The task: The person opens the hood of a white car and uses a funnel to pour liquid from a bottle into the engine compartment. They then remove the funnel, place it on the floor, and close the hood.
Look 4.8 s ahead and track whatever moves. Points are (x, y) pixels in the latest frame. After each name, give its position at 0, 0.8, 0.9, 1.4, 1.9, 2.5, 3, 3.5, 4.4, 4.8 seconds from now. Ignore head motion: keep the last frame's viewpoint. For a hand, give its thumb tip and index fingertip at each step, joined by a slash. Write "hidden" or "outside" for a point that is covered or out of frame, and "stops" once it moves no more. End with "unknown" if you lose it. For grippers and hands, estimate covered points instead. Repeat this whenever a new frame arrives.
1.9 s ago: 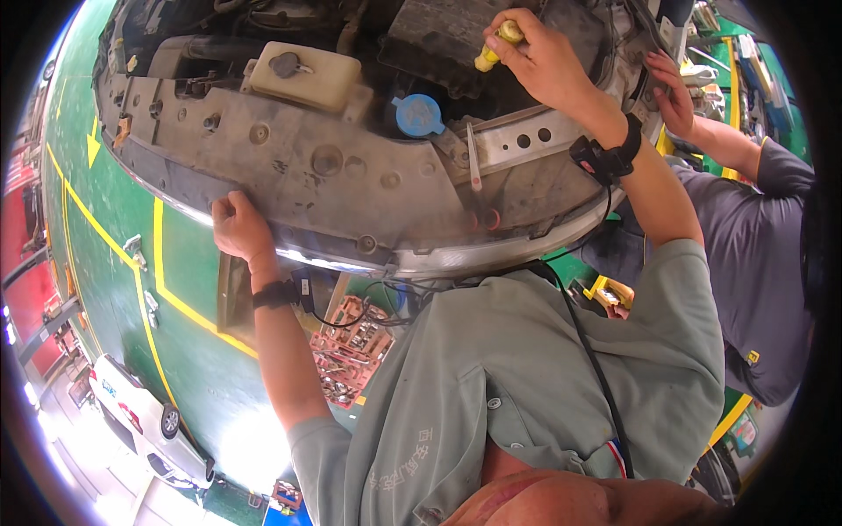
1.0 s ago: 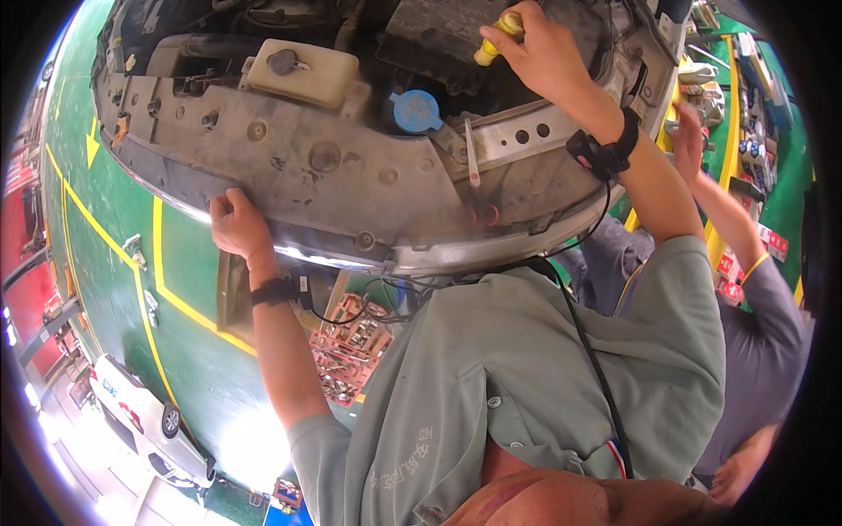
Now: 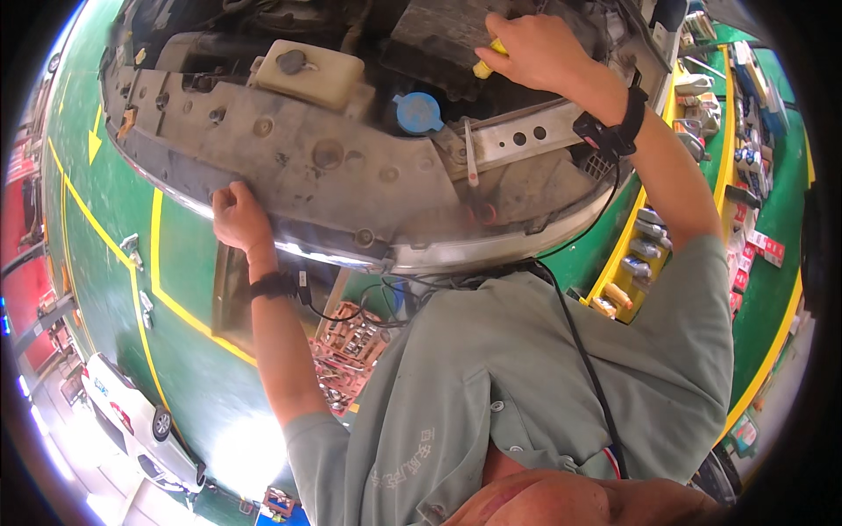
yellow-handled screwdriver: (488, 62) (470, 64) (472, 64) (479, 69) (481, 63) (483, 57) (483, 64) (486, 65) (478, 69) (477, 69)
right hand: (485, 56)/(501, 35) (471, 59)/(476, 45) (472, 57)/(478, 43) (485, 58)/(489, 40) (483, 53)/(487, 40) (483, 44)/(489, 33) (486, 47)/(498, 34) (488, 50)/(497, 38) (480, 55)/(483, 41) (477, 53)/(482, 40)

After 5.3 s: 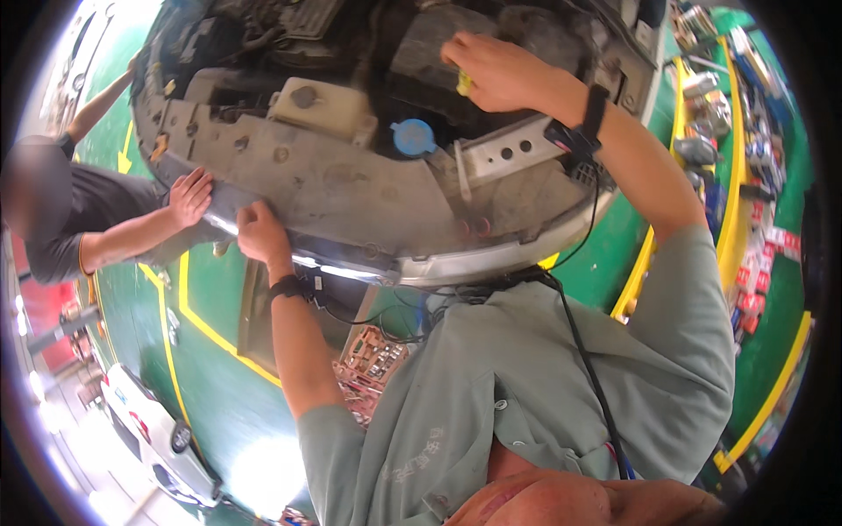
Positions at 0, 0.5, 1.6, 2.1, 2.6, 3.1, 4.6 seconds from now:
yellow-handled screwdriver: (464, 83) (472, 87) (473, 84) (524, 51) (521, 53) (510, 63) (512, 57)
right hand: (460, 71)/(458, 57) (473, 68)/(468, 56) (477, 75)/(476, 66) (526, 37)/(532, 38) (525, 47)/(531, 46) (507, 50)/(510, 42) (512, 44)/(514, 32)

